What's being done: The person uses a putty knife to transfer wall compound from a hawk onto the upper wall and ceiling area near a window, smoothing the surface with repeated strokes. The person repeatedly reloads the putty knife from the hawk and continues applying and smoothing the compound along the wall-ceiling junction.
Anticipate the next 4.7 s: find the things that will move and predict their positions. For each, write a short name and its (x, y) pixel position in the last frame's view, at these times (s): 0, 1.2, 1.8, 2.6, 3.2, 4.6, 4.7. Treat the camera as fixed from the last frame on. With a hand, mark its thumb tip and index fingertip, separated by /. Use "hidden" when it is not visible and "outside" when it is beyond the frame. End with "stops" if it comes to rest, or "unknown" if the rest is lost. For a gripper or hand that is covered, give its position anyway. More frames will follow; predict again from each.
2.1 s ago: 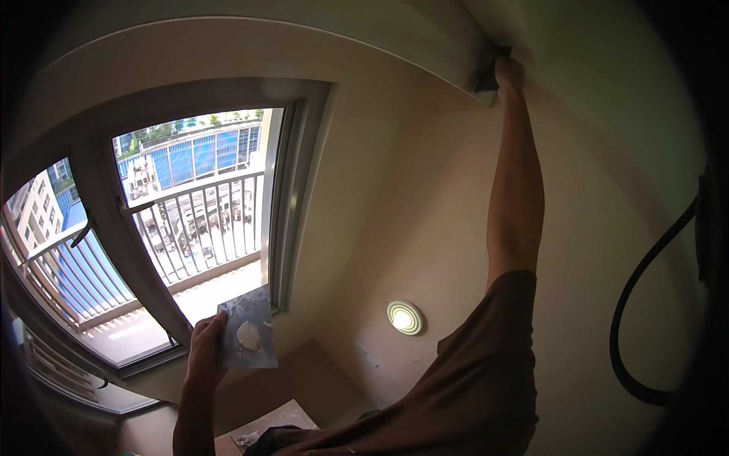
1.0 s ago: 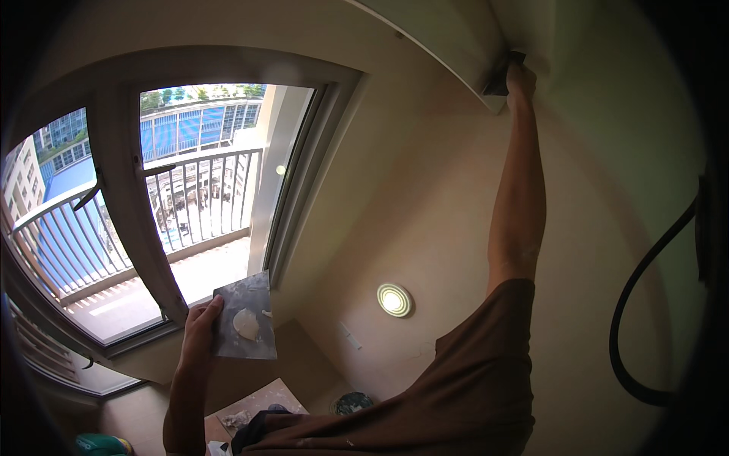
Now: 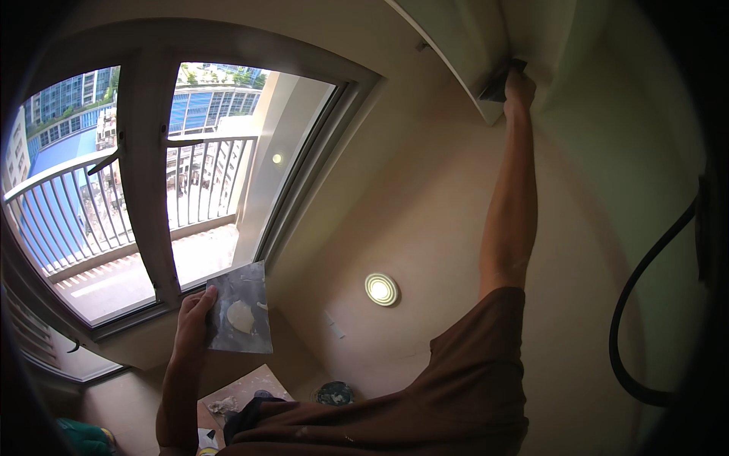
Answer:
metal hawk plate with compound: (239, 310) (230, 328) (199, 345) (175, 374) (215, 368) (295, 399) (295, 398)
flat metal putty knife: (499, 83) (478, 43) outside hidden (254, 316) (342, 349) (342, 350)
left hand: (210, 286)/(225, 300) (199, 302)/(218, 314) (169, 322)/(187, 332) (139, 361)/(159, 357) (164, 347)/(186, 342) (274, 377)/(264, 373) (274, 376)/(268, 375)
right hand: (514, 66)/(513, 69) (493, 23)/(491, 26) outside unknown

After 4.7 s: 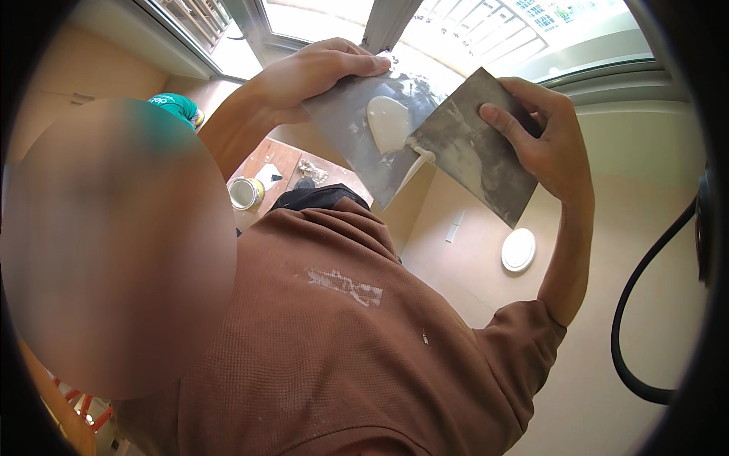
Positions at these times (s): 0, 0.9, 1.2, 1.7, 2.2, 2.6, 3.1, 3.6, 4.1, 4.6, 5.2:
metal hawk plate with compound: (377, 124) (375, 183) (381, 182) (404, 185) (392, 185) (396, 182) (399, 179) (385, 177) (389, 182) (376, 168) (377, 168)
flat metal putty knife: (478, 144) (531, 245) (673, 276) hidden hidden hidden hidden hidden hidden hidden hidden
left hand: (393, 66)/(385, 81) (365, 151)/(368, 163) (380, 145)/(379, 165) (401, 147)/(403, 167) (385, 147)/(391, 167) (387, 142)/(392, 163) (391, 139)/(397, 158) (375, 136)/(386, 156) (379, 139)/(390, 159) (364, 129)/(376, 149) (365, 129)/(376, 148)
right hand: (485, 110)/(492, 93) (560, 228)/(544, 206) (678, 307)/(684, 280) unknown

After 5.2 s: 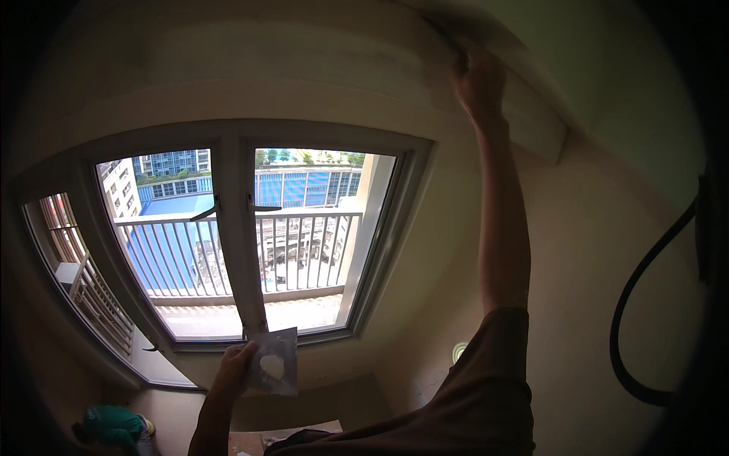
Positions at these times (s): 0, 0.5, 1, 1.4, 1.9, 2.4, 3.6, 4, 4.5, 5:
metal hawk plate with compound: (272, 361) (270, 362) (266, 361) (261, 359) (260, 360) (259, 363) (259, 369) (255, 357) (251, 369) (274, 387)
flat metal putty knife: (453, 41) (451, 60) (441, 85) (436, 27) (418, 55) (384, 151) (311, 282) (289, 352) (306, 351) (279, 367)
left hand: (251, 343)/(265, 351) (250, 344)/(263, 353) (246, 342)/(259, 352) (241, 341)/(253, 352) (239, 340)/(252, 350) (238, 342)/(253, 348) (220, 335)/(239, 339) (231, 328)/(248, 339) (223, 338)/(237, 354) (259, 362)/(268, 377)
right hand: (461, 55)/(457, 36) (463, 76)/(461, 68) (442, 104)/(433, 77) (448, 43)/(437, 19) (428, 77)/(416, 44) (389, 165)/(380, 135) (332, 302)/(334, 278) (299, 374)/(297, 378) (332, 356)/(322, 345) (286, 344)/(281, 347)

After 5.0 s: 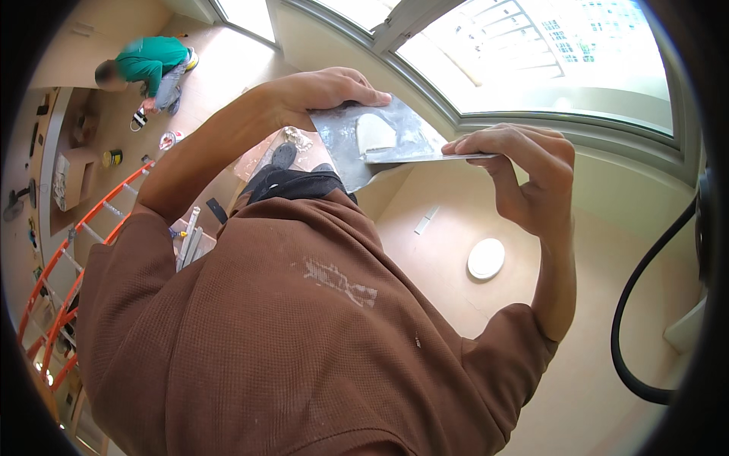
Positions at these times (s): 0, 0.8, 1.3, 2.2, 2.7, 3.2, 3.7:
metal hawk plate with compound: (374, 137) (334, 178) (329, 141) (338, 101) (331, 94) (332, 91) (331, 84)
flat metal putty knife: (431, 157) (392, 141) (427, 120) hidden hidden hidden hidden
left hand: (390, 96)/(379, 118) (365, 141)/(358, 162) (333, 112)/(336, 129) (343, 69)/(346, 87) (335, 61)/(337, 79) (333, 59)/(334, 77) (334, 53)/(334, 71)
right hand: (475, 146)/(469, 145) (407, 117)/(405, 112) (449, 77)/(417, 76) unknown

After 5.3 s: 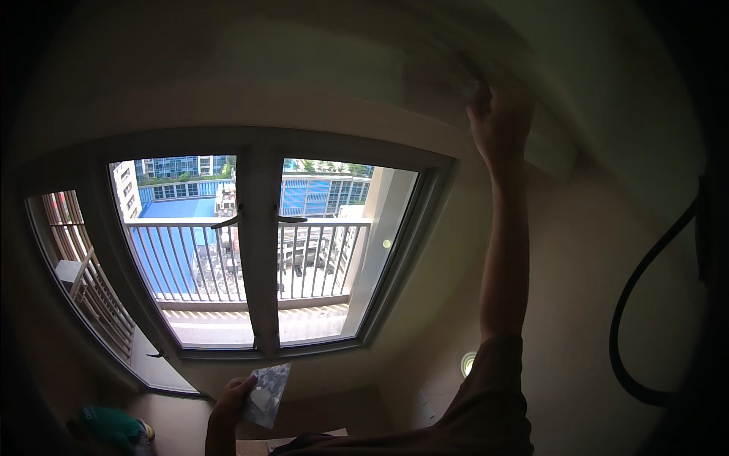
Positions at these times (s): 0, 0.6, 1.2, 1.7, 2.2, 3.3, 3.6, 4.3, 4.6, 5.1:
metal hawk plate with compound: (267, 393) (277, 393) (289, 390) (343, 368) (320, 382) (320, 397) (341, 406) (335, 414) (339, 398) (341, 399)
flat metal putty knife: (465, 68) (474, 70) (527, 106) (326, 295) (307, 323) (303, 333) (328, 335) (399, 386) (369, 400) (366, 401)
left hand: (252, 376)/(262, 385) (261, 376)/(272, 384) (273, 366)/(285, 372) (316, 340)/(332, 341) (298, 359)/(309, 361) (293, 371)/(306, 371) (313, 381)/(327, 385) (321, 383)/(327, 395) (329, 362)/(328, 377) (338, 372)/(334, 388)
right hand: (474, 92)/(470, 74) (487, 94)/(481, 72) (530, 112)/(535, 98) (341, 286)/(342, 282) (492, 80)/(492, 72) (448, 169)/(446, 159) (362, 321)/(342, 324) (417, 371)/(414, 364) (387, 391)/(378, 394) (384, 379)/(372, 384)

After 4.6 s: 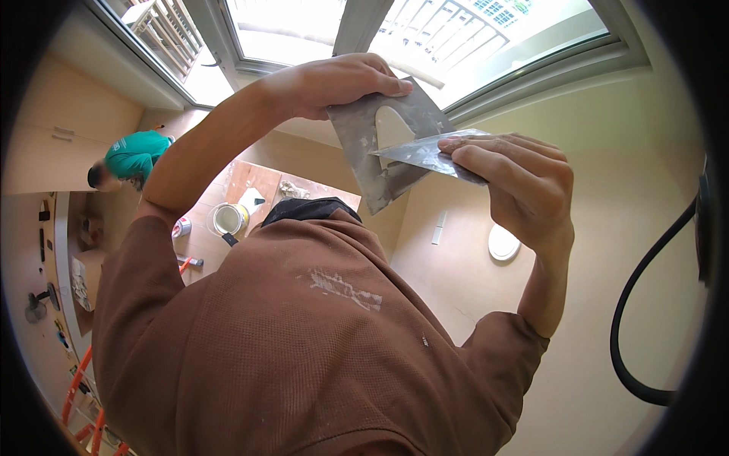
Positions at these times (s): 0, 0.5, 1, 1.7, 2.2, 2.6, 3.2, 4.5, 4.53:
metal hawk plate with compound: (390, 139) (389, 145) (377, 136) (371, 103) (368, 98) (368, 97) (365, 95) (373, 103) (373, 102)
left hand: (409, 82)/(393, 105) (410, 107)/(390, 125) (394, 118)/(386, 135) (374, 70)/(372, 87) (372, 63)/(373, 82) (372, 64)/(373, 83) (368, 60)/(370, 79) (375, 68)/(376, 88) (375, 67)/(377, 87)
right hand: (471, 162)/(461, 152) (471, 146)/(453, 139) (451, 143)/(437, 131) unknown

